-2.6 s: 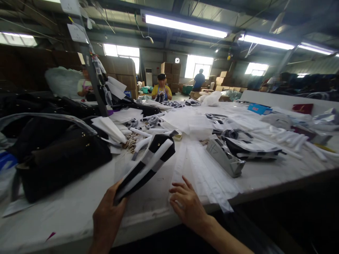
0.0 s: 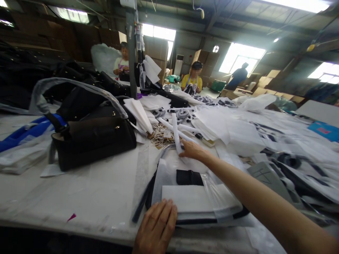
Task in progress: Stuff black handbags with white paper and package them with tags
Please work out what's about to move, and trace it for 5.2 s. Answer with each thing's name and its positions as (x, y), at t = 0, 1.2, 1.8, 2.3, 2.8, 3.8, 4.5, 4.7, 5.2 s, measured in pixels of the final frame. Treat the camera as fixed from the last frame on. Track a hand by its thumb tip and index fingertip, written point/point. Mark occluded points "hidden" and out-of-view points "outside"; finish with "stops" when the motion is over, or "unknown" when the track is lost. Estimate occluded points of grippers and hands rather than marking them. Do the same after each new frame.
black handbag wrapped in white paper: (196, 194) (192, 200) (195, 201) (192, 202) (201, 210) (201, 200) (196, 194) (198, 194) (199, 196)
translucent wrapping strip: (176, 138) (181, 159) (179, 158) (182, 158) (180, 206) (180, 201) (185, 214) (197, 250) outside
left hand: (168, 229)/(178, 210) (170, 229)/(180, 211) (166, 227)/(176, 210) (169, 228)/(179, 212) (165, 223)/(174, 207) (168, 220)/(175, 210) (170, 217)/(182, 209) (171, 217)/(182, 208) (171, 220)/(183, 211)
right hand: (180, 156)/(180, 147) (180, 160)/(181, 158) (179, 160)/(184, 158) (182, 168)/(183, 148) (183, 244)/(176, 246) (175, 216)/(164, 199) outside/(195, 251) (211, 251)/(193, 239) outside

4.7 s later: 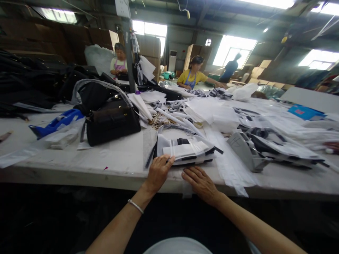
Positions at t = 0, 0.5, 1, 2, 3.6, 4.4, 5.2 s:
translucent wrapping strip: (184, 180) (180, 185) (175, 157) (175, 148) (179, 154) stops
left hand: (168, 164)/(175, 158) (168, 164)/(175, 159) (175, 163)/(174, 161) (180, 164)/(183, 159) (181, 165)/(183, 157) (178, 166)/(181, 158) (169, 145)/(172, 144)
right hand: (193, 181)/(182, 175) (177, 184)/(175, 187) (172, 153)/(175, 155) (178, 141)/(178, 141) unknown

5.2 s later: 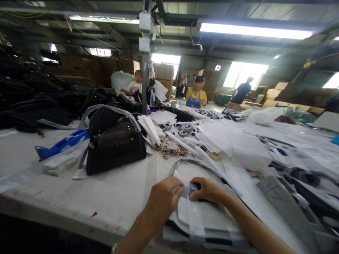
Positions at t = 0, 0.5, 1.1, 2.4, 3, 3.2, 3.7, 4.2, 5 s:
black handbag wrapped in white paper: (204, 212) (202, 202) stops
brown hang tag with string: hidden (167, 144) (162, 137) (164, 140) (166, 168) (163, 179) (162, 178) (161, 181) (164, 182)
left hand: (180, 190)/(184, 189) (173, 149)/(173, 148) (160, 132)/(158, 134) (155, 127)/(151, 124) (179, 153)/(181, 151) (175, 160)/(175, 158) (176, 146)/(176, 137) (176, 145)/(177, 148) (165, 180)/(163, 184)
right hand: (191, 199)/(189, 186) (192, 202)/(189, 185) (191, 200)/(187, 183) (168, 137)/(168, 139) (182, 134)/(182, 134) (187, 133)/(187, 132) (182, 136)/(182, 138) (190, 158)/(192, 162) (206, 163)/(210, 170)

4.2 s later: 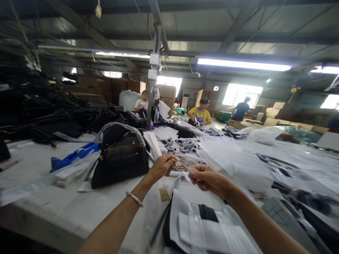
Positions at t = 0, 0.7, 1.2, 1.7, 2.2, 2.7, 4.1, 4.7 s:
brown hang tag with string: (164, 193) (166, 196) (171, 194) (172, 187) (169, 192) (169, 190) (177, 183) (176, 184)
left hand: (178, 160)/(179, 163) (167, 195)/(165, 200) (174, 197)/(174, 199) (179, 190)/(177, 192) (170, 183)/(168, 188) (172, 184)/(169, 188) (176, 186)/(173, 190) (175, 192)/(172, 193)
right hand: (189, 171)/(192, 176) (206, 179)/(209, 186) (187, 195)/(187, 195) (180, 193)/(178, 195) (183, 196)/(180, 192) (188, 202)/(189, 200) (181, 186)/(184, 187) (176, 183)/(176, 185)

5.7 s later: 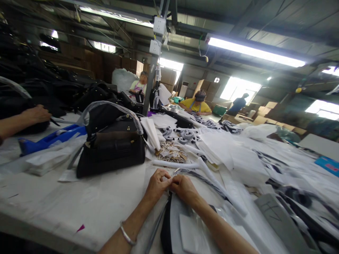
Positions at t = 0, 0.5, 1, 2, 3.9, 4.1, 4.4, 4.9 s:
brown hang tag with string: (168, 181) (168, 179) (165, 180) (159, 197) (161, 184) stops
coiled strap in clear wrap: hidden hidden hidden hidden (203, 155) (202, 155) (204, 153) (205, 178)
white foam tube: (176, 164) (176, 164) (176, 164) (176, 164) (180, 151) (182, 157) (186, 161) (174, 163)
left hand: (174, 181)/(171, 182) (175, 179)/(172, 176) (163, 171)/(163, 170) (169, 185)/(160, 189) (171, 157)/(172, 152) (171, 161)/(172, 155) (176, 161)/(179, 156) (203, 170)/(204, 175)
right hand: (170, 185)/(171, 191) (171, 178)/(175, 181) (172, 181)/(172, 181) (212, 208)/(206, 196) (208, 163)/(206, 162) (201, 159)/(201, 159) (205, 157)/(205, 158) (215, 190)/(208, 185)

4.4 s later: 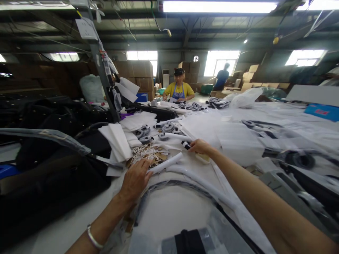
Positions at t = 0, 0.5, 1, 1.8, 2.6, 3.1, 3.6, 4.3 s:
coiled strap in clear wrap: (187, 145) (180, 190) (170, 253) (164, 215) (169, 218) (167, 220) (168, 219) (167, 217)
white foam tube: (164, 164) (151, 172) (151, 172) (151, 172) (151, 172) (151, 172) (147, 151) (141, 167)
left hand: (150, 171)/(153, 162) (163, 191)/(175, 189) (166, 201)/(172, 205) (152, 186)/(156, 182) (164, 208)/(164, 200) (162, 211)/(166, 204) (161, 211)/(166, 202) (161, 209)/(166, 201)
right hand: (188, 151)/(189, 151) (195, 206)/(186, 199) (181, 245)/(148, 240) (165, 205)/(161, 200) (168, 209)/(169, 199) (171, 190)/(169, 186) (151, 166)/(151, 161) (162, 167)/(158, 165)

